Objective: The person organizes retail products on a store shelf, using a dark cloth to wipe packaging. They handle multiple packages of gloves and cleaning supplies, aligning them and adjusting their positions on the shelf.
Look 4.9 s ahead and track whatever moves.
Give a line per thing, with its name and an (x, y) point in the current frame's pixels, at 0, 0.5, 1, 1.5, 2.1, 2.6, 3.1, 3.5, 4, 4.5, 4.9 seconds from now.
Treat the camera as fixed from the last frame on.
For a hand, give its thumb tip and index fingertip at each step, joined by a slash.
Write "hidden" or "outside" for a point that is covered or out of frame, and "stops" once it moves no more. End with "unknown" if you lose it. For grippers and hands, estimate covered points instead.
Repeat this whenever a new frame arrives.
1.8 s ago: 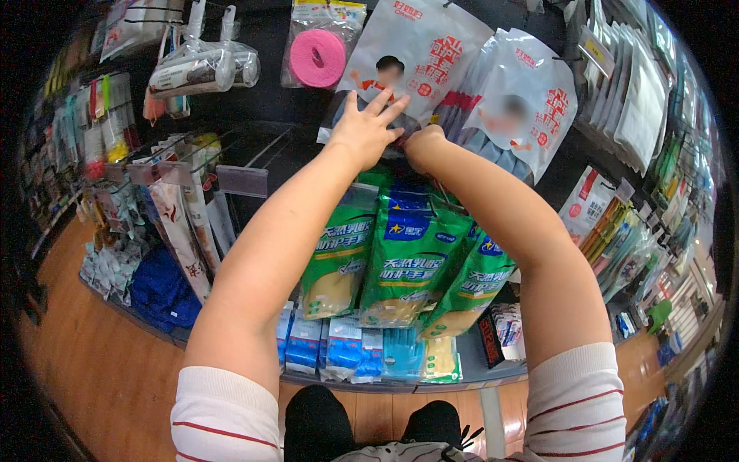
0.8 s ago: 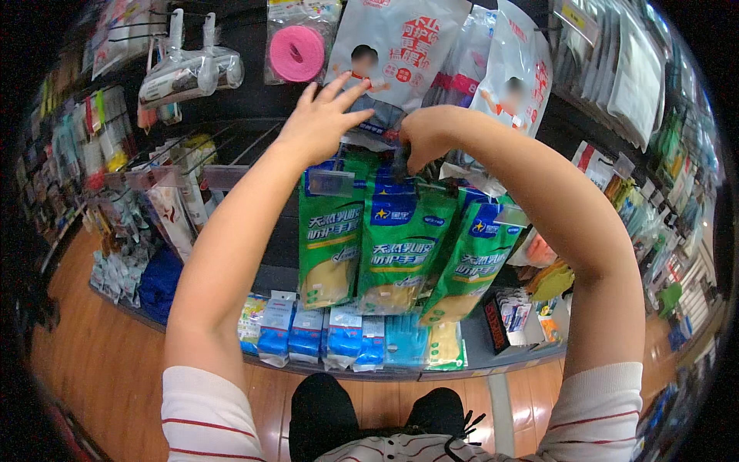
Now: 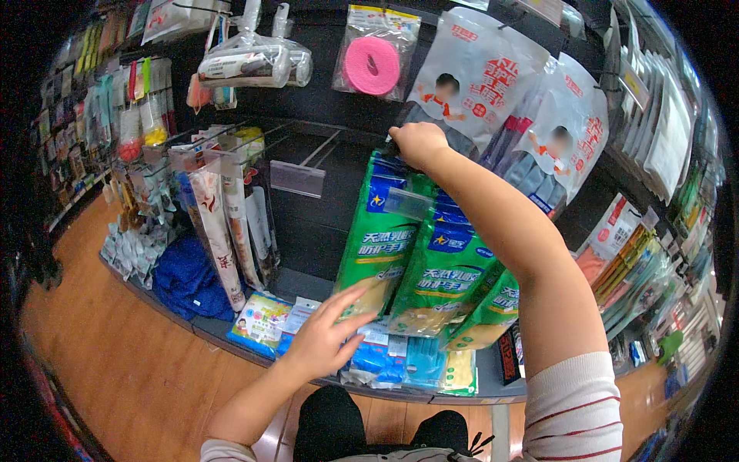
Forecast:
dark gray cloth: (393, 147) (396, 153) (394, 159) (394, 167) (538, 183) (558, 345) (562, 378) (561, 344) (547, 263) (540, 265) (516, 265)
green latex glove package: (494, 306) (494, 306) (494, 306) (494, 306) (494, 306) (494, 306) (505, 292) (510, 292) (506, 295) stops
left hand: (360, 337)/(374, 313) (292, 388)/(292, 370) (315, 386)/(317, 369) (330, 388)/(333, 371) (370, 390)/(377, 373) (462, 344)/(453, 309) (500, 303)/(482, 280) (505, 289)/(487, 257) (512, 260)/(500, 244) (507, 257)/(500, 247) (497, 237)/(498, 243)
right hand: (405, 148)/(399, 140) (406, 150)/(403, 146) (404, 167)/(402, 153) (401, 179)/(402, 163) (550, 163)/(533, 146) (579, 340)/(562, 331) (577, 370)/(563, 362) (574, 344)/(570, 329) (538, 276)/(547, 259) (531, 273)/(540, 252) (511, 279)/(517, 258)

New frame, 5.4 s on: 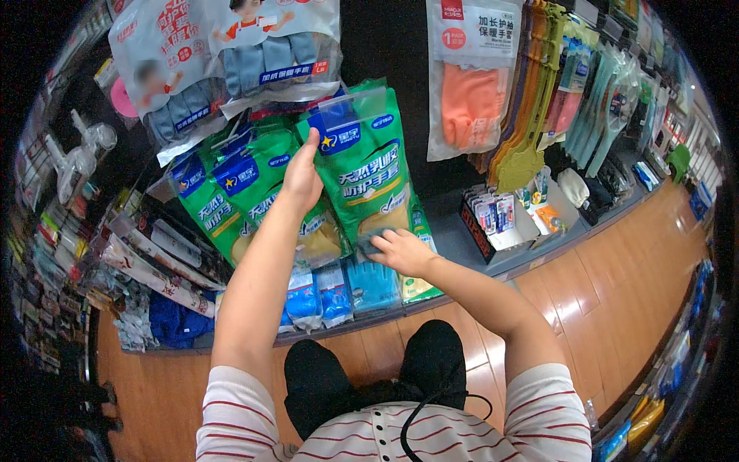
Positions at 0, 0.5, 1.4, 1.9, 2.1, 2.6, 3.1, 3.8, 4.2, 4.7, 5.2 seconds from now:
dark gray cloth: (373, 243) (363, 156) (400, 245) (413, 198) (418, 245) (398, 186) (412, 129) (355, 167) (317, 199) (288, 197) (260, 216)
green latex glove package: (268, 194) (268, 194) (268, 194) (268, 194) (268, 194) (268, 194) (268, 194) (268, 194) (268, 194) (282, 207) (291, 209)
left hand: (312, 131)/(329, 125) (353, 231)/(353, 229) (347, 236)/(360, 235) (341, 237)/(358, 238) (341, 237)/(353, 236) (339, 238)/(351, 237) (341, 236)/(354, 238) (348, 234)/(362, 237) (349, 248)/(342, 238) (288, 225)/(270, 212) (283, 236)/(281, 220)
right hand: (386, 260)/(372, 255) (385, 175)/(363, 162) (415, 258)/(404, 252) (426, 220)/(419, 201) (430, 256)/(421, 242) (412, 207)/(399, 184) (426, 151)/(420, 122) (369, 189)/(350, 164) (337, 222)/(317, 195) (303, 220)/(285, 195) (279, 230)/(255, 214)

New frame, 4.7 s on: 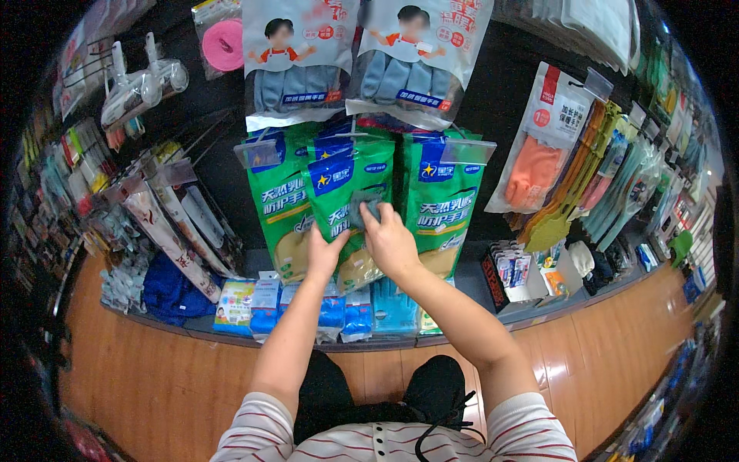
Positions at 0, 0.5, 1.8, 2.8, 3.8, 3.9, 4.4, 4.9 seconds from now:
dark gray cloth: (366, 207) (338, 215) (500, 199) (478, 99) (424, 138) (427, 137) (450, 137) (454, 144)
green latex glove package: (352, 214) (362, 218) (346, 187) stops
left hand: (347, 233)/(330, 215) (342, 241)/(342, 226) (404, 249)/(404, 216) (414, 215)/(400, 194) (399, 188)/(390, 172) (405, 182)/(395, 166) (402, 195)/(404, 165) (396, 199)/(405, 165)
right hand: (373, 232)/(365, 203) (353, 234)/(335, 213) (509, 202)/(507, 185) (483, 120)/(482, 102) (439, 146)/(417, 136) (443, 143)/(421, 134) (461, 149)/(450, 147) (464, 164)/(457, 168)

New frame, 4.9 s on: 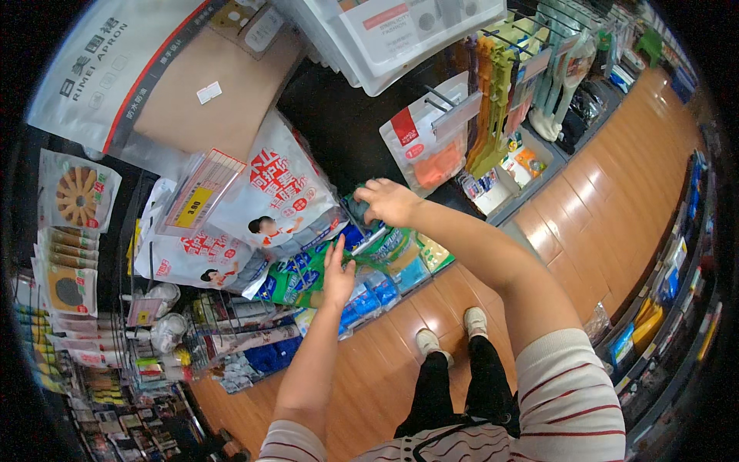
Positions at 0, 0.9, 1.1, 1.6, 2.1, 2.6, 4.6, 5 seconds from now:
dark gray cloth: (359, 206) (404, 232) (381, 252) (358, 288) (335, 273) (314, 249) (352, 292) (354, 297)
left hand: (351, 262)/(340, 234) (318, 357)/(311, 344) (297, 350)/(292, 337) (291, 346)/(285, 329) (286, 285)/(287, 265) (276, 254)/(273, 233) (292, 244)/(287, 235) (284, 234)/(283, 230)
right hand: (375, 221)/(372, 223) (411, 203)/(386, 213) (384, 214)/(358, 224) (359, 278)/(357, 267) (325, 269)/(333, 259) (319, 250)/(316, 237) (362, 292)/(349, 281) (365, 297)/(351, 286)

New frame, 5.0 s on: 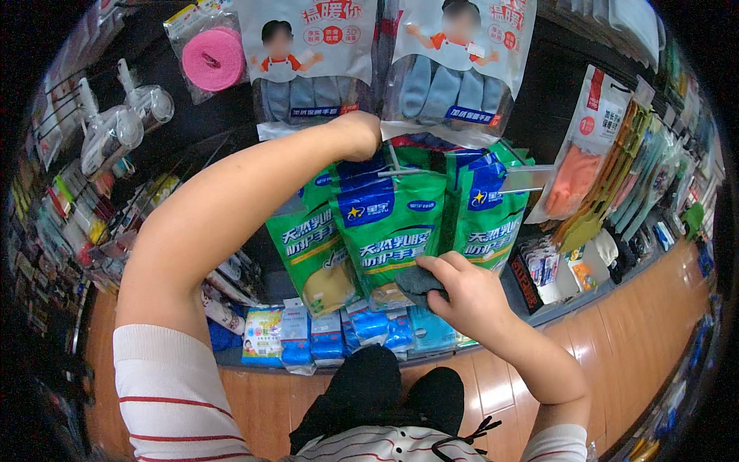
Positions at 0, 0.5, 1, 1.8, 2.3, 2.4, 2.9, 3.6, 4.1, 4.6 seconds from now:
dark gray cloth: (418, 284) (430, 302) (480, 326) (480, 336) (480, 340) (479, 340) (473, 340) (475, 344) (474, 344) (469, 342)
left hand: (362, 149)/(361, 146) (367, 171)/(367, 160) (360, 153)/(360, 132) (367, 145)/(363, 144) (363, 159)/(366, 151) (365, 160)/(366, 153) (383, 179)/(372, 169) (255, 221)/(238, 202) (288, 204)/(278, 193) (283, 211)/(285, 207)
right hand: (436, 293)/(428, 260) (449, 314)/(441, 278) (493, 336)/(490, 304) (494, 344)/(492, 315) (494, 348)/(490, 319) (493, 349)/(489, 320) (488, 350)/(484, 320) (490, 353)/(484, 322) (490, 351)/(482, 322) (485, 349)/(475, 319)

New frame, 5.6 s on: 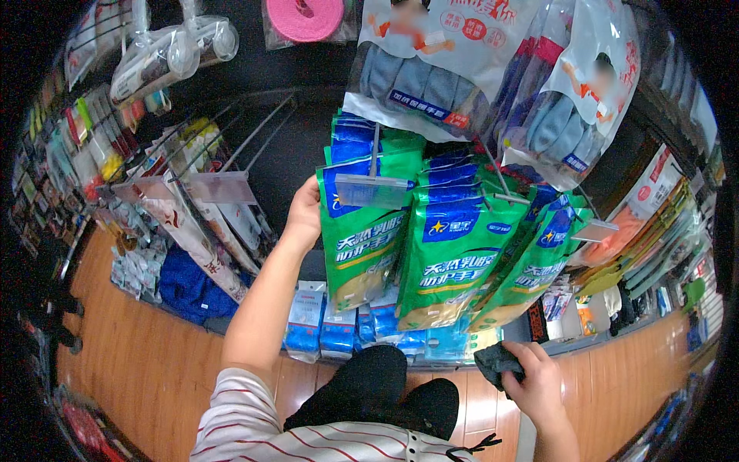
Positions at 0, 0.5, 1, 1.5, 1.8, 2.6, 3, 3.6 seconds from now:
left hand: (346, 196)/(344, 180) (332, 170)/(328, 154) (333, 163)/(341, 155) (335, 176)/(343, 168) (307, 161)/(320, 160) (344, 154)/(348, 142) (342, 160)/(345, 149) (340, 136)/(345, 126)

